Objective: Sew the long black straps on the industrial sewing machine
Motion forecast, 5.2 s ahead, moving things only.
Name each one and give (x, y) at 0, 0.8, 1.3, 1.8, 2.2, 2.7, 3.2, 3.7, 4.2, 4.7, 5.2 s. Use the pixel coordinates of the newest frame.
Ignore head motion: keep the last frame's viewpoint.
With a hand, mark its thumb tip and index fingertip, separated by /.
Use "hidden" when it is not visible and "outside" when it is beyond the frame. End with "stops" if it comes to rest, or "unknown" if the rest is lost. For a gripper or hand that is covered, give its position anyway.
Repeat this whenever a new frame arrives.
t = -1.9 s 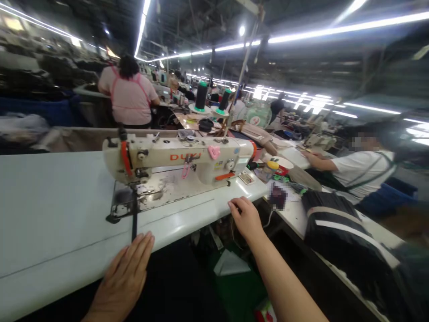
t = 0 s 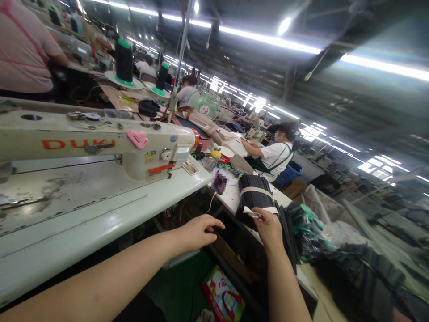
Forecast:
pink thread snips: (255, 216) (250, 231) (245, 230) (244, 229) (243, 229) (243, 228) (248, 229) (219, 220) (153, 221) (44, 231) (3, 211)
white tape band: (263, 210) (265, 216) (262, 216) (261, 216) (261, 217) (262, 217) (268, 224) (268, 224) hidden hidden hidden
small white tape piece: hidden hidden hidden hidden hidden hidden (231, 222) (203, 214) (127, 223) outside outside
left hand: (213, 239)/(223, 230) (244, 225)/(245, 218) (248, 220)/(240, 215) (248, 220)/(239, 218) (248, 222)/(239, 220) (249, 225)/(239, 221) (238, 222)/(230, 219) (205, 213)/(202, 211) (124, 224)/(124, 227) outside/(5, 235) outside
right hand: (255, 215)/(250, 212) (255, 229)/(247, 238) (248, 224)/(240, 234) (246, 221)/(240, 233) (246, 222)/(240, 234) (245, 221)/(241, 232) (243, 223)/(240, 238) (203, 217)/(206, 212) (129, 223)/(137, 219) (2, 237)/outside outside

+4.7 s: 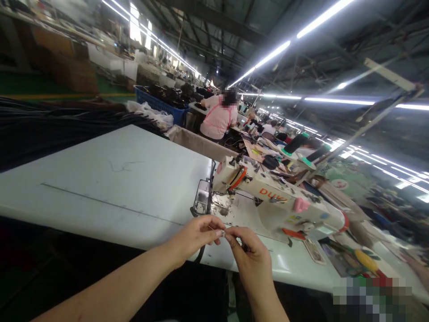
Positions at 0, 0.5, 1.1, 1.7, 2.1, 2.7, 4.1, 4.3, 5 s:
pink thread snips: (244, 247) (232, 219) hidden hidden hidden hidden hidden hidden hidden
small white tape piece: (223, 233) (214, 208) (219, 199) (218, 198) (218, 198) (218, 198) (219, 198) (219, 198) hidden
left hand: (226, 232)/(224, 230) (216, 212)/(215, 213) (217, 198)/(219, 198) (217, 195)/(218, 196) (217, 195)/(219, 196) (216, 195)/(219, 196) (218, 197)/(220, 195) stops
right hand: (228, 235)/(225, 235) (220, 208)/(218, 208) (224, 197)/(221, 193) (221, 194)/(222, 192) stops

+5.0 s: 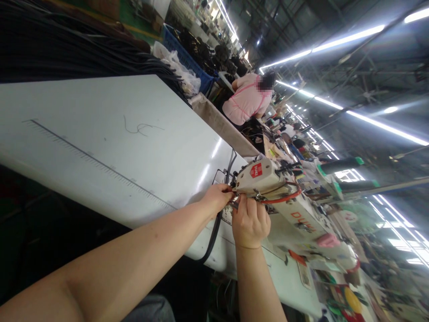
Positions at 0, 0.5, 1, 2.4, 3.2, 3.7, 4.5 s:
pink thread snips: hidden hidden hidden hidden (247, 237) (242, 240) (260, 245)
left hand: (234, 196)/(235, 195) (234, 195)/(236, 194) (235, 196)/(235, 195) (237, 197)/(234, 196) (234, 199)/(233, 200) (232, 198)/(230, 200) (217, 193)/(213, 196)
right hand: (242, 196)/(243, 196) (242, 196)/(244, 196) (241, 197)/(242, 195) (241, 205)/(238, 195) (246, 236)/(245, 227) (240, 231)/(240, 228) (199, 277)/(193, 284)

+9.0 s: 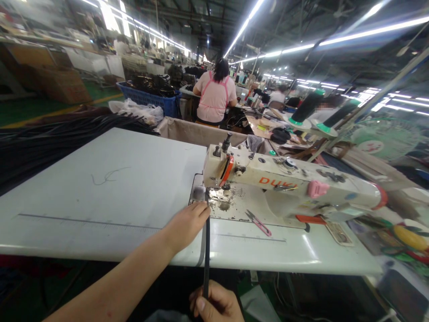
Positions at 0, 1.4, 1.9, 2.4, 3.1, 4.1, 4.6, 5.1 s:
right hand: (198, 299)/(190, 313) (203, 283)/(193, 305) unknown

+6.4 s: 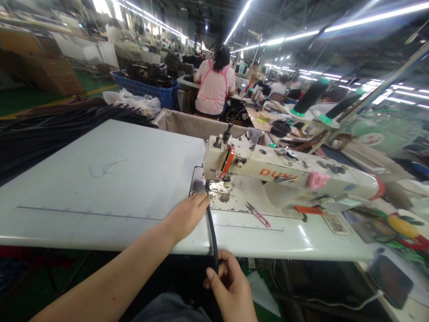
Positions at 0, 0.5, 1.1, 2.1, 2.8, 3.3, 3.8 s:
left hand: (204, 208)/(211, 203) (195, 205)/(211, 196) (199, 208)/(211, 197) (200, 204)/(212, 199) (201, 203)/(212, 200) (198, 203)/(212, 197) (203, 206)/(211, 201)
right hand: (209, 267)/(209, 260) (211, 262)/(202, 266) (207, 266)/(194, 290) (206, 265)/(201, 271) (210, 266)/(208, 270) (208, 266)/(208, 277) (210, 271)/(204, 292)

